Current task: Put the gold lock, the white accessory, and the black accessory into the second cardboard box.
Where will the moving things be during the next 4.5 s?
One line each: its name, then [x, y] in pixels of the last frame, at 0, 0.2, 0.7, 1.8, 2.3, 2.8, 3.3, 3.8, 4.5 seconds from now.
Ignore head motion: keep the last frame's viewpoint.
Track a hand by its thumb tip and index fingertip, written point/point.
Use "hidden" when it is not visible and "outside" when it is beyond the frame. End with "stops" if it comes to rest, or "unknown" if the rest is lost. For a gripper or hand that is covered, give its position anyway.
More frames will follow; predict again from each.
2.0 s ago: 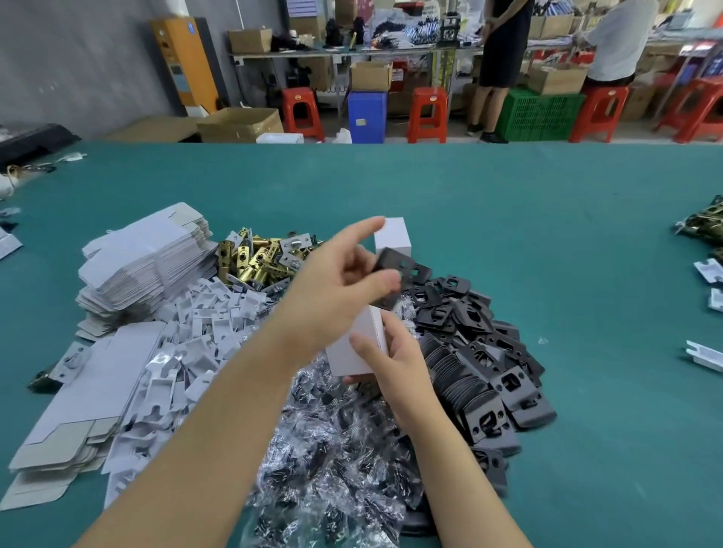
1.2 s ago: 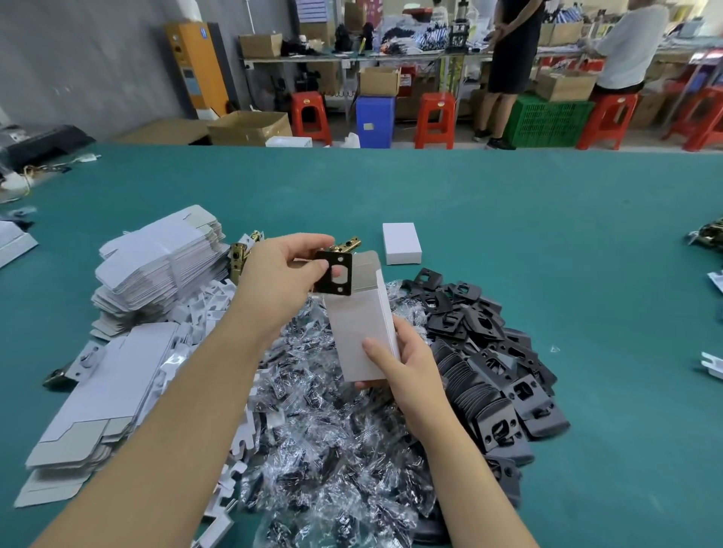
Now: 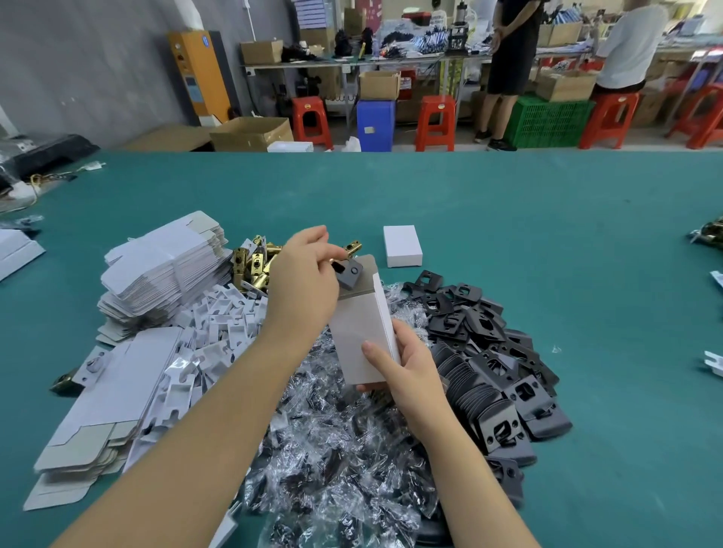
black metal strike plate: [346, 272] [357, 285] [342, 269] [362, 287] hidden hidden hidden hidden hidden
small white cardboard box: [364, 328] [368, 327] [364, 327] [364, 327] [372, 323] [397, 308] [395, 311] [393, 312] [372, 322]
left hand: [311, 258]/[341, 251] [325, 273]/[354, 269] [331, 270]/[344, 250] [356, 279]/[370, 282] [367, 299]/[352, 312] [316, 241]/[338, 237] [319, 310]/[330, 298] [302, 264]/[312, 271] [361, 259]/[368, 256]
right hand: [361, 341]/[368, 318] [364, 338]/[368, 317] [366, 340]/[369, 319] [366, 340]/[369, 317] [371, 336]/[373, 314] [394, 326]/[398, 303] [393, 326]/[397, 307] [391, 327]/[394, 307] [373, 336]/[376, 310]

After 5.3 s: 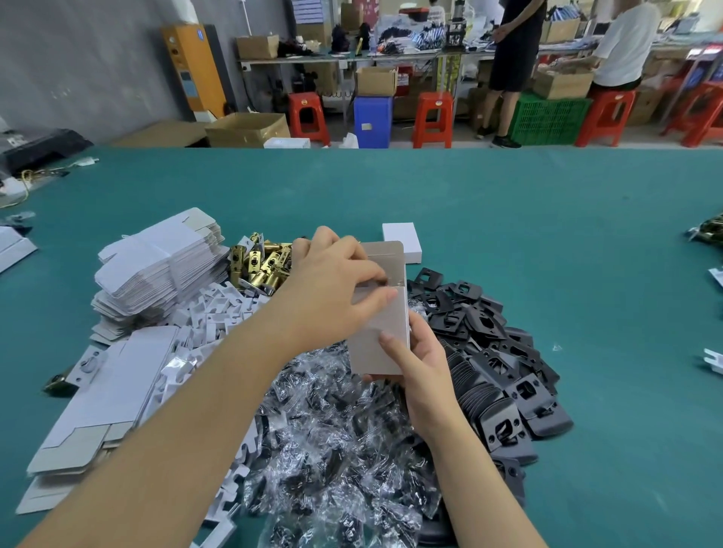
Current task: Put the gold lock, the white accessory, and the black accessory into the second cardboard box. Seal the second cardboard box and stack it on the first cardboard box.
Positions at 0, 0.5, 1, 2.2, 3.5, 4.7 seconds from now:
small white cardboard box: [380, 320] [373, 318] [371, 335] [373, 345] [378, 348] [381, 355]
clear bag of screws: [374, 277] [377, 281] [375, 309] [370, 323] hidden hidden
left hand: [396, 285]/[390, 275] [353, 306]/[351, 270] [351, 331]/[358, 303] [348, 307]/[368, 308] [365, 320]/[377, 317] [377, 328]/[392, 309]
right hand: [378, 330]/[382, 303] [379, 330]/[384, 303] [392, 329]/[399, 292] [399, 328]/[389, 309] [403, 327]/[397, 298] [408, 325]/[398, 310]

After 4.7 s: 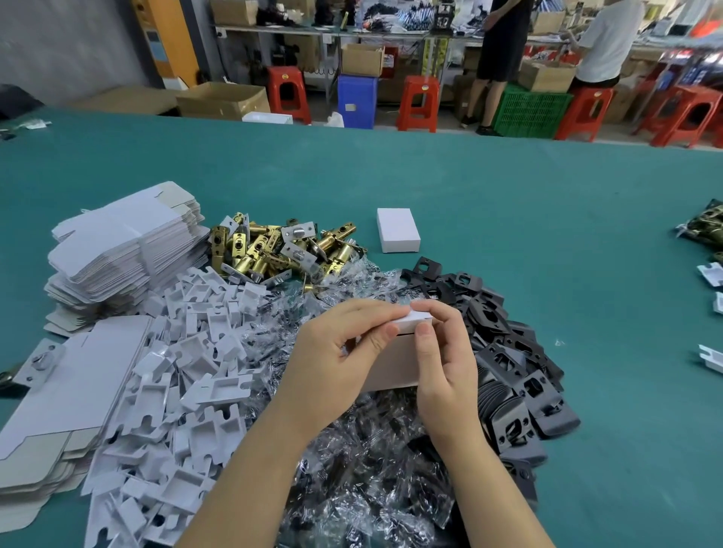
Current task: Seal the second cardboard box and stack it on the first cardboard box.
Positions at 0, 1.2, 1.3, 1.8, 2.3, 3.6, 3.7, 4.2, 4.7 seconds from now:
small white cardboard box: [394, 354] [393, 353] [392, 353] [388, 352] [388, 352] [412, 217] [408, 217] [404, 216] [399, 218]
left hand: [391, 324]/[408, 303] [366, 331]/[392, 303] [364, 334]/[395, 311] [361, 333]/[392, 312] [371, 323]/[385, 311] [400, 236]/[402, 220] [388, 244]/[405, 224] [394, 235]/[419, 231] [397, 240]/[410, 243]
right hand: [424, 321]/[413, 304] [423, 322]/[413, 302] [424, 323]/[413, 301] [422, 322]/[407, 301] [416, 325]/[403, 314] [424, 312]/[432, 289] [426, 311]/[432, 290] [427, 313]/[415, 300] [425, 312]/[410, 305]

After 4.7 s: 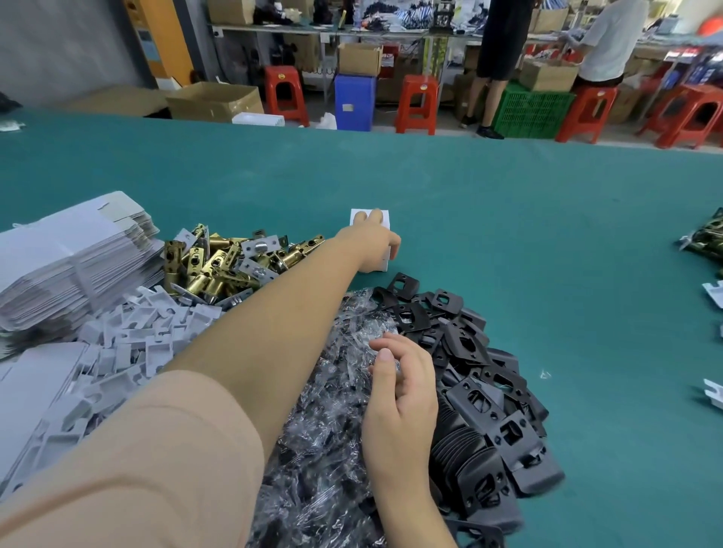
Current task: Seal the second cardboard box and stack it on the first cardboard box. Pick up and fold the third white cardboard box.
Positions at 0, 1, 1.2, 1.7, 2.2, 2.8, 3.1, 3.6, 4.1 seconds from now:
white folding cardboard box: [27, 404] [27, 404] [27, 404] [27, 404] [27, 404] [35, 425] [16, 444] outside [171, 331]
left hand: [372, 254]/[386, 257] [356, 261]/[388, 253] [361, 259]/[399, 214] [230, 325]/[254, 326] [42, 397]/[36, 379] [47, 397]/[37, 378] [31, 391]/[9, 406] [28, 387]/[32, 388] [165, 296]/[172, 282]
right hand: [384, 348]/[364, 341] [379, 352]/[360, 346] [379, 351]/[361, 346] [379, 352]/[364, 346] [371, 356]/[357, 351] [368, 356]/[351, 352] [369, 357]/[354, 349] [370, 356]/[355, 352] [381, 350]/[363, 347]

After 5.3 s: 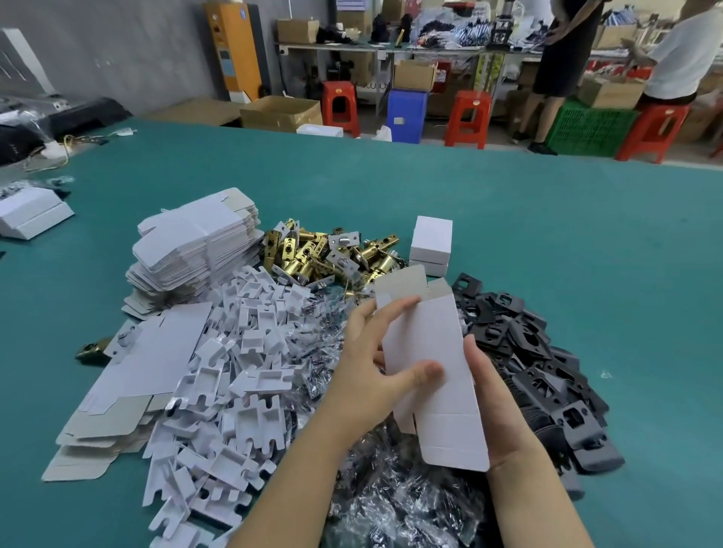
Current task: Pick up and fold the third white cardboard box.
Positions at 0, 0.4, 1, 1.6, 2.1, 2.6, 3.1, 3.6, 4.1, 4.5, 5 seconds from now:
white folding cardboard box: [432, 364] [419, 373] [406, 367] [399, 376] [396, 382] [403, 384] [406, 392] [410, 390] [419, 398] stops
left hand: [446, 363]/[416, 294] [441, 360]/[405, 311] [387, 331]/[398, 317] [390, 327]/[378, 295] [397, 331]/[376, 290] [389, 328]/[382, 305] [391, 336]/[394, 333] [391, 335]/[381, 319] [393, 337]/[391, 314] [392, 337]/[394, 325] [393, 337]/[396, 321]

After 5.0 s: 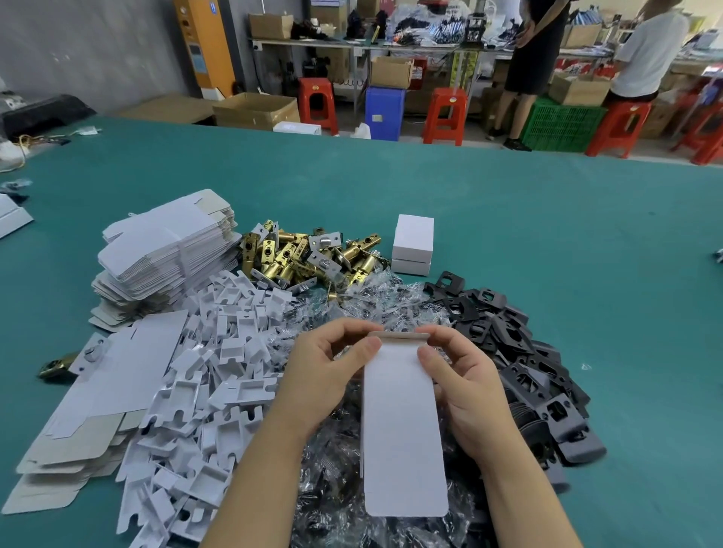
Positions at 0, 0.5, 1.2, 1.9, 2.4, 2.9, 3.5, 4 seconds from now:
white folding cardboard box: [402, 408] [396, 412] [403, 413] [396, 409] [400, 418] [414, 419] [425, 419] [443, 377]
left hand: [378, 340]/[381, 324] [377, 329]/[388, 337] [390, 350]/[397, 334] [370, 331]/[382, 323] [364, 338]/[382, 328] [377, 335]/[400, 321] [396, 346]/[415, 322] [389, 364]/[416, 326]
right hand: [418, 350]/[414, 334] [408, 356]/[406, 343] [408, 352]/[410, 335] [394, 375]/[391, 323] [396, 379]/[388, 328] [398, 371]/[390, 327] [415, 370]/[395, 339] [451, 329]/[409, 333]

